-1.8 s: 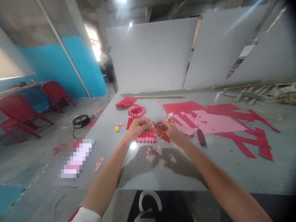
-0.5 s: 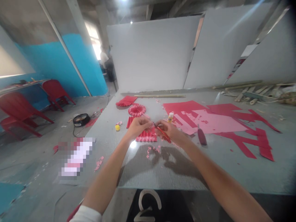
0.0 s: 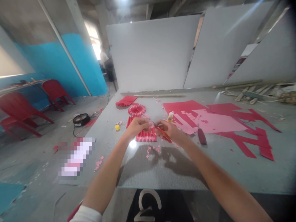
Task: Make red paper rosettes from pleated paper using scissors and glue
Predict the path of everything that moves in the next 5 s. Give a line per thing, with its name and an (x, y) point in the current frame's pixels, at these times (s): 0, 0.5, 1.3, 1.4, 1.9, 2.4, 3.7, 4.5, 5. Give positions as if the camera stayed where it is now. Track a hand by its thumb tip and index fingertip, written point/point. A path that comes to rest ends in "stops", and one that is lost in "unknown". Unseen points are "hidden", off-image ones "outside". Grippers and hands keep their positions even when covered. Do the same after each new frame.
small pink paper piece: (151, 123) (152, 123) (155, 128) (155, 127) (147, 120) (152, 124) (148, 119) stops
left hand: (153, 123)/(151, 128) (153, 124)/(152, 128) (154, 127)/(148, 131) (155, 128)/(149, 132) (148, 121)/(149, 121) (151, 125)/(152, 124) (149, 120)/(148, 119) (147, 119)/(147, 118) (146, 121)/(148, 120)
right hand: (155, 130)/(157, 129) (155, 130)/(157, 128) (155, 126)/(159, 122) (154, 126)/(159, 122) (158, 123)/(161, 121) (155, 124)/(159, 121) (154, 125)/(157, 124) (153, 128)/(155, 127) (153, 127)/(154, 127)

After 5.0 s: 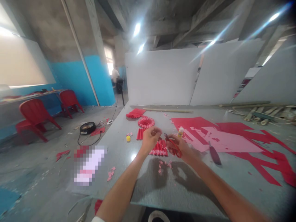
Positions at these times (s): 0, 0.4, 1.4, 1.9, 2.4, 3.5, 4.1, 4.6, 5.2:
left hand: (160, 134)/(161, 133) (157, 133)/(160, 132) (158, 134)/(161, 134) (158, 133)/(160, 133) (157, 133)/(159, 131) (167, 136)/(166, 139) (167, 136)/(166, 137) (165, 134)/(163, 129) (165, 136)/(165, 132)

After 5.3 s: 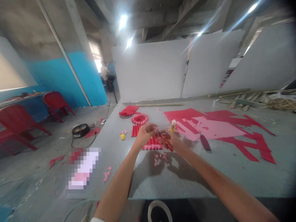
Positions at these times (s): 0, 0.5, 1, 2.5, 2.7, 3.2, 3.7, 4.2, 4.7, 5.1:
red-handled scissors: (166, 142) (165, 142) (166, 143) (166, 141) (167, 141) (167, 141) (166, 141) (167, 139) (169, 134) (170, 134)
small pink paper piece: (157, 129) (156, 130) (156, 131) (157, 130) (157, 130) (157, 131) (156, 130) (154, 129) (161, 133) (164, 133)
right hand: (158, 139)/(160, 136) (158, 140)/(160, 137) (159, 142)/(160, 139) (159, 139)/(161, 137) (159, 139)/(161, 137) (159, 140)/(160, 137) (159, 140)/(161, 137) (161, 137)/(162, 135) (163, 132)/(167, 128) (164, 132)/(167, 128)

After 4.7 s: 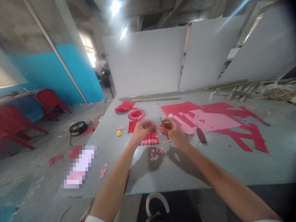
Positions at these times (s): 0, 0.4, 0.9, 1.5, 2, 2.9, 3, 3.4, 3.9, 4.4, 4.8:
red-handled scissors: (165, 129) (166, 129) (164, 132) (164, 134) (164, 134) (163, 135) (163, 135) (163, 134) (166, 130) (167, 128) (165, 128)
right hand: (158, 127)/(162, 123) (159, 127)/(163, 123) (157, 129)/(161, 127) (156, 132)/(159, 129) (156, 132)/(159, 129) (156, 131)/(158, 129) (155, 132)/(158, 129) (156, 131)/(159, 129) (159, 126)/(162, 125) (160, 125)/(164, 122) (159, 129)/(163, 122)

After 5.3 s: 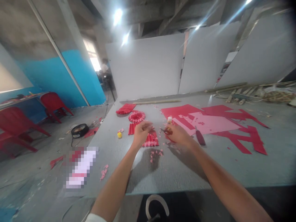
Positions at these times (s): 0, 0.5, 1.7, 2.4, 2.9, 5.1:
red-handled scissors: (167, 132) (173, 140) hidden (177, 141) stops
red pleated paper with pink trim: (151, 140) (151, 140) (149, 139) (147, 139) (151, 141) (144, 138)
yellow glue stick: (169, 121) (169, 121) (169, 121) (169, 121) (169, 121) (163, 124)
left hand: (154, 125)/(153, 125) (152, 125)/(151, 124) (151, 126)/(150, 129) (148, 125)/(147, 128) (156, 132)/(157, 131) (159, 151)/(163, 153)
right hand: (166, 135)/(165, 132) (173, 139)/(169, 139) (159, 135)/(156, 134) (154, 141)/(153, 143) (156, 133)/(155, 134) (166, 125)/(168, 126)

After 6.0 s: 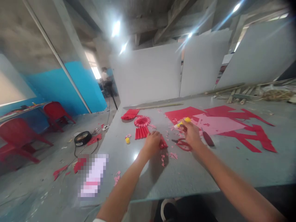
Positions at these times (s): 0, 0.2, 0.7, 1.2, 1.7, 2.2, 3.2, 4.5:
yellow glue stick: (184, 122) (177, 121) (166, 129) (163, 133) (165, 131) (165, 130) (164, 134) (166, 131)
left hand: (161, 140)/(163, 138) (164, 146)/(164, 145) (160, 150)/(163, 150) stops
right hand: (182, 119)/(183, 124) (176, 115)/(176, 121) (164, 129)/(166, 130) (160, 136)/(162, 136) (162, 133)/(164, 134) (162, 131)/(164, 132) (161, 135)/(164, 135) (162, 133)/(165, 133)

